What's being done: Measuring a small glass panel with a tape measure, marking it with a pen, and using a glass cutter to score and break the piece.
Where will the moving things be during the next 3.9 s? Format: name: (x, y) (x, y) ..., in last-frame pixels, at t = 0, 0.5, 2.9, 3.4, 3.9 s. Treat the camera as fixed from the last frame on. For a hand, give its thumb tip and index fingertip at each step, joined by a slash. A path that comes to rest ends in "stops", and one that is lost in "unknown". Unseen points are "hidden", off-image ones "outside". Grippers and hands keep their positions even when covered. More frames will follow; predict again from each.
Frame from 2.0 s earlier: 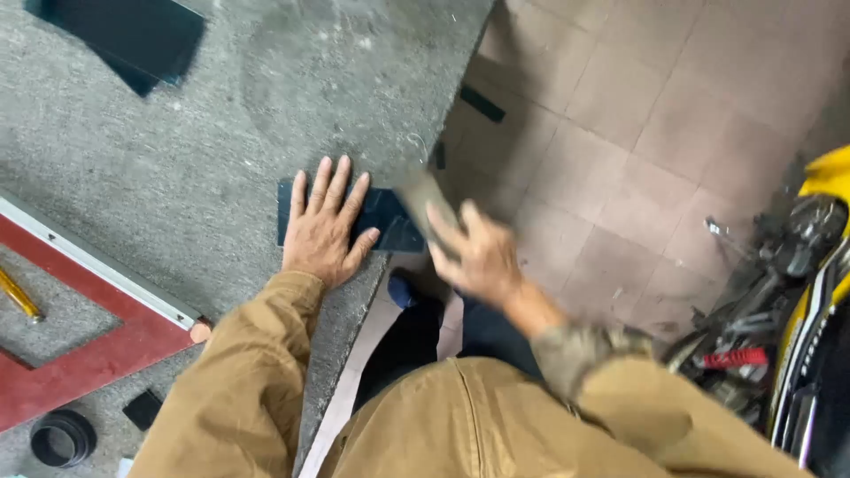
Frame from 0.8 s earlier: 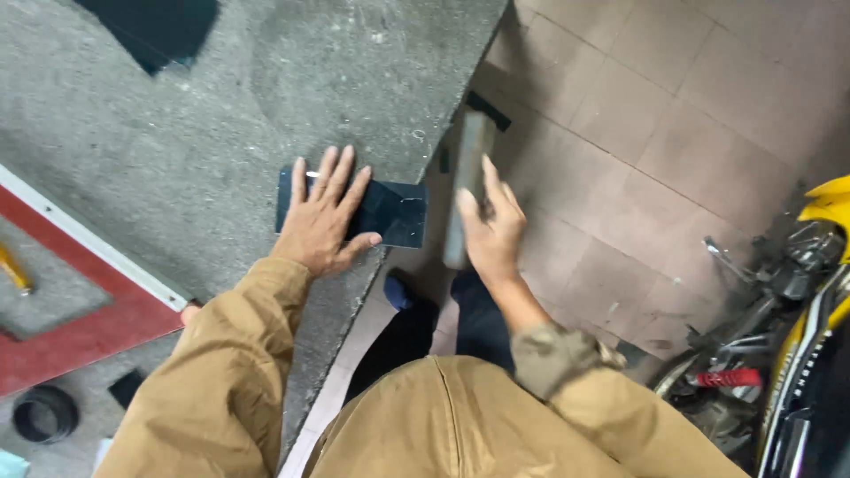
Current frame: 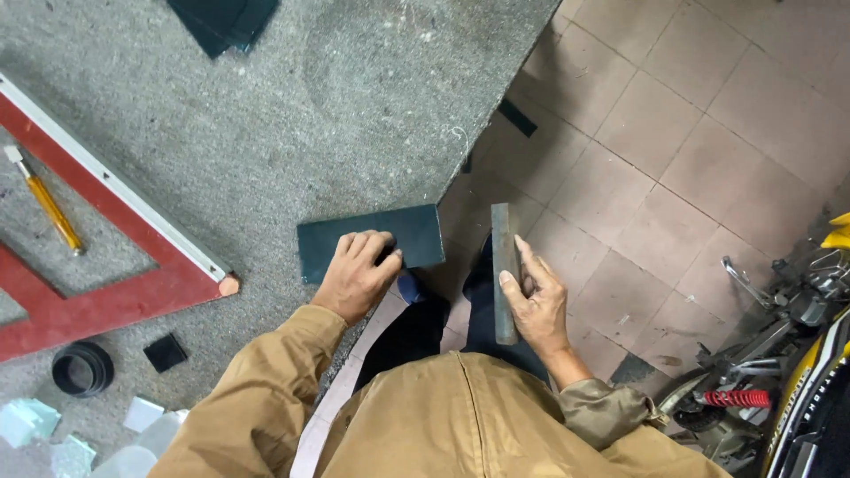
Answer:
dark rectangular glass panel: (371, 240) (370, 231) (271, 250) (293, 236) (310, 264)
sharpening stone block: (505, 272) (456, 269) hidden hidden (600, 193)
left hand: (404, 261)/(399, 257) (375, 201)/(360, 160) (254, 279)/(238, 272) (291, 259)/(274, 258) (294, 280)/(281, 266)
right hand: (505, 275)/(517, 240) (459, 300)/(457, 268) unknown

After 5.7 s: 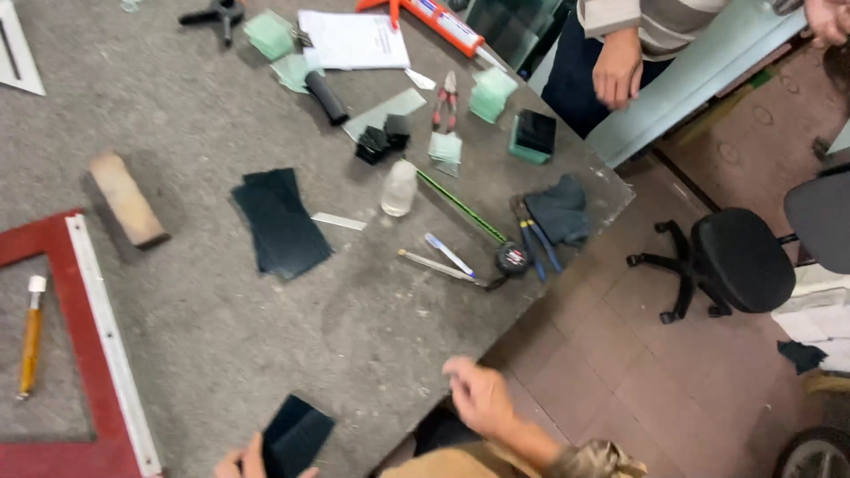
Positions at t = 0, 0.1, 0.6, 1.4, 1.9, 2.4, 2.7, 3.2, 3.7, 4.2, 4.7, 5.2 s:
dark rectangular glass panel: (288, 445) (278, 448) (285, 453) (306, 442) stops
white and blue marker pen: (450, 255) (450, 255) (447, 260) (500, 261) (541, 252) (528, 239) (546, 238) (428, 338) (384, 336) (384, 325) (393, 314) (390, 313)
black tape measure with green blade: (513, 258) (513, 258) (513, 258) (513, 258) (513, 258) (514, 259) (530, 252) (452, 361) (410, 351) stops
translucent blue pen cap: (434, 242) (434, 242) (434, 248) (500, 240) (541, 236) (527, 222) (546, 224) (407, 336) (364, 338) (363, 324) (378, 306) (375, 304)
left hand: (313, 466)/(254, 437) (310, 470)/(250, 441) (322, 466)/(285, 420) (411, 421)/(380, 389) outside outside outside outside outside outside/(228, 477) outside/(226, 477) (338, 415)/(319, 409)
right hand: (456, 382)/(446, 373) (487, 331)/(483, 335) (462, 267)/(462, 261) (504, 275)/(490, 267) (526, 261)/(530, 254) (503, 267)/(516, 239) (520, 254)/(532, 233) (458, 377)/(432, 351) (416, 367)/(394, 347) (411, 359)/(388, 339) (409, 366)/(390, 329) (411, 367)/(388, 326)

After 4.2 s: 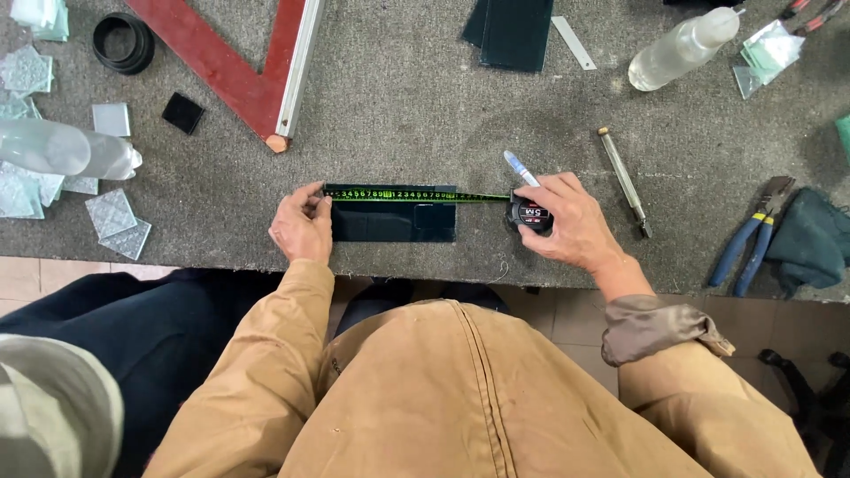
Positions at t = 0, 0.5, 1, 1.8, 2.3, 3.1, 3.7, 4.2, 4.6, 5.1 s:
white and blue marker pen: (529, 179) (549, 175) (546, 171) (535, 172) (536, 174) (536, 171) (537, 170) (512, 258) (472, 264) (454, 265)
translucent blue pen cap: (513, 161) (544, 154) (542, 151) (528, 154) (528, 154) (528, 154) (528, 152) (489, 258) (439, 270) (422, 271)
left hand: (328, 200)/(321, 188) (328, 200)/(320, 186) (426, 217)/(417, 199) (438, 204)/(421, 193) (437, 205)/(421, 194) (437, 205)/(416, 192) (437, 205)/(415, 192) (350, 208)/(337, 199) (441, 273)/(441, 273) (412, 270)/(414, 270)
right hand: (520, 230)/(518, 195) (516, 233)/(531, 187) (515, 236)/(530, 183) (516, 239)/(521, 185) (515, 239)/(522, 185) (515, 239)/(522, 184) (513, 238)/(522, 181) (499, 254)/(498, 251) (457, 262)/(453, 265) (438, 264)/(436, 269)

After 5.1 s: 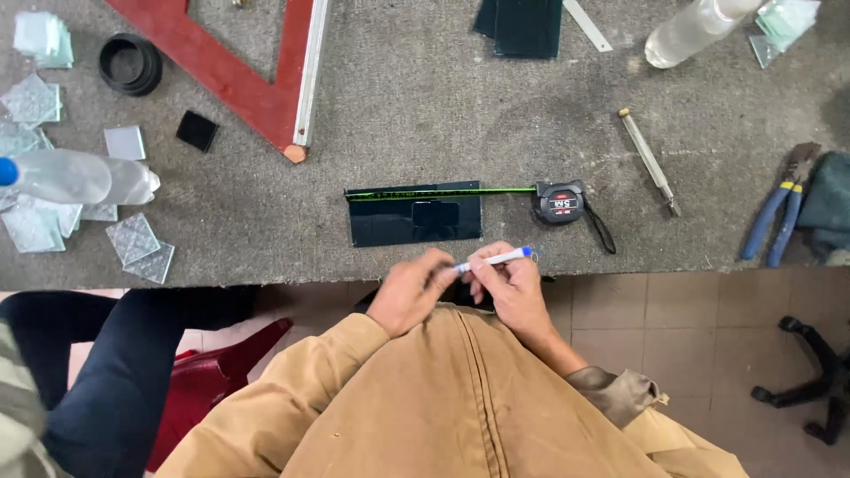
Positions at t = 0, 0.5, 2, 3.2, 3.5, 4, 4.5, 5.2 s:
white and blue marker pen: (491, 260) (594, 255) (507, 224) (504, 222) (504, 222) (538, 230) (577, 200) (581, 219)
black tape measure with green blade: (559, 202) (559, 202) (559, 202) (559, 202) (559, 202) (559, 202) (560, 201) (562, 220)
translucent blue pen cap: (460, 268) (421, 284) (342, 194) (335, 195) (336, 195) (339, 195) hidden hidden
left hand: (450, 269)/(450, 269) (414, 278)/(414, 302) (355, 191)/(342, 188) (350, 191)/(343, 191) (349, 191)/(343, 190) (351, 191)/(344, 188) (354, 192)/(353, 187) (352, 218)/(353, 216)
right hand: (476, 260)/(473, 265) (565, 251)/(554, 261) (489, 215)/(488, 208) (488, 213)/(487, 207) (488, 213)/(487, 207) (516, 209)/(509, 199) (537, 218)/(564, 175) (546, 239)/(563, 199)

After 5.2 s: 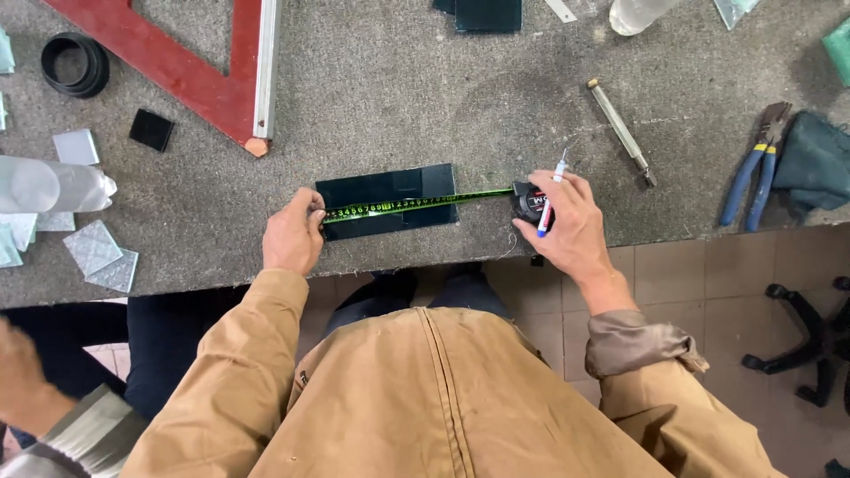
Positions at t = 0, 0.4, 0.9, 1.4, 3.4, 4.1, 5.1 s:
white and blue marker pen: (551, 198) (567, 217) (479, 246) (475, 243) (706, 164) (650, 188) (651, 127)
translucent blue pen cap: hidden (306, 217) (304, 218) (306, 220) (436, 214) (533, 198) (629, 155)
left hand: (321, 214)/(321, 211) (319, 217)/(316, 214) (319, 217)/(313, 214) (321, 216)/(314, 208) (446, 226)/(433, 207) (532, 204)/(544, 199) (336, 200)/(296, 208)
right hand: (518, 222)/(531, 179) (520, 219)/(546, 179) (467, 232)/(466, 226) (462, 229)/(459, 226) (680, 148)/(674, 127) (643, 176)/(615, 190) (641, 128)/(666, 126)

